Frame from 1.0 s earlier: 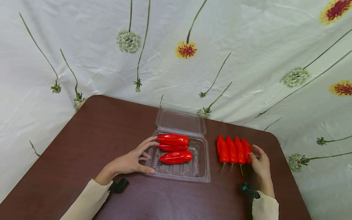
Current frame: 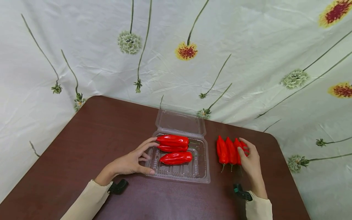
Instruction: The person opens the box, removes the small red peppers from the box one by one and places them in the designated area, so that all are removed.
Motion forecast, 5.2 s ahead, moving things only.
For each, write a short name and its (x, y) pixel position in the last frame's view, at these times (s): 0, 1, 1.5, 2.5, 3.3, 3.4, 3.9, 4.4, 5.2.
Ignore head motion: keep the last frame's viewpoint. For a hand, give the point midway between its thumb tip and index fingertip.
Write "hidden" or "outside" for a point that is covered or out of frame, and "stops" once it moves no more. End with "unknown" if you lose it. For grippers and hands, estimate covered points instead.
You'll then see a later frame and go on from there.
right hand: (232, 143) (195, 145) (181, 151) (172, 158) (169, 162) (169, 162) (168, 162) (169, 162) (169, 159)

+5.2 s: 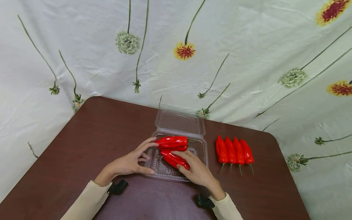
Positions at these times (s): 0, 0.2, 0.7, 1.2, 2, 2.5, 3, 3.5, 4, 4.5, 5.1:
small red pepper: (175, 160) (177, 159) (182, 156) (189, 153) (214, 158) (228, 166) (237, 175) (244, 182) (248, 190) (247, 192) (245, 192)
right hand: (168, 159) (168, 158) (172, 155) (179, 152) (202, 157) (215, 164) (225, 172) (232, 180) (237, 187) (237, 190) (233, 187)

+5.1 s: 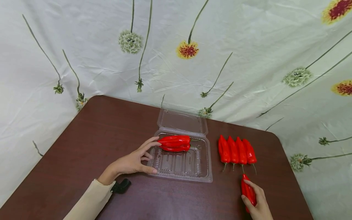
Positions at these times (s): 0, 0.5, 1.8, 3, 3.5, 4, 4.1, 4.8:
right hand: (236, 187) (236, 186) (231, 171) (197, 151) (181, 144) (171, 139) (169, 140) (169, 141)

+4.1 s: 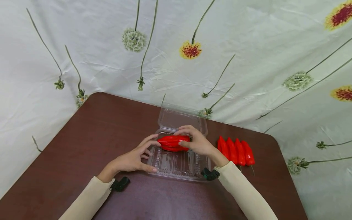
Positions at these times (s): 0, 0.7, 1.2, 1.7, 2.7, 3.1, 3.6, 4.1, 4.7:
small red pepper: (174, 141) (174, 141) (174, 141) (175, 142) (183, 140) (193, 134) (211, 136) (223, 146) (232, 160)
right hand: (170, 139) (169, 141) (168, 142) (169, 144) (176, 141) (184, 135) (201, 134) (215, 141) (221, 153)

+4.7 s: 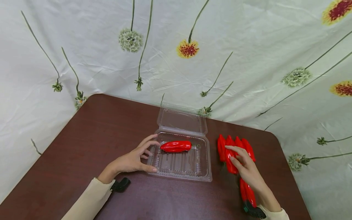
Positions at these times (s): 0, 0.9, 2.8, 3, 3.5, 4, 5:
small red pepper: (232, 159) (235, 176) (236, 186) (237, 187) (236, 190) stops
right hand: (220, 152) (221, 171) (222, 180) (223, 180) (223, 182) (225, 182) (217, 167)

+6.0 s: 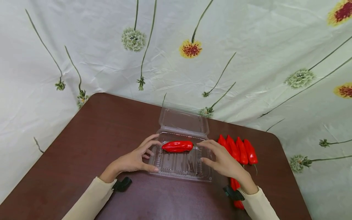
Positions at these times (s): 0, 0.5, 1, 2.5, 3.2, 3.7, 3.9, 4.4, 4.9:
small red pepper: (178, 147) (178, 147) (177, 147) (179, 151) (181, 151) (186, 149) (191, 143) (203, 142) (216, 149)
right hand: (192, 152) (177, 143) (169, 142) (170, 154) (172, 153) (177, 151) (182, 147) (193, 144) (207, 151)

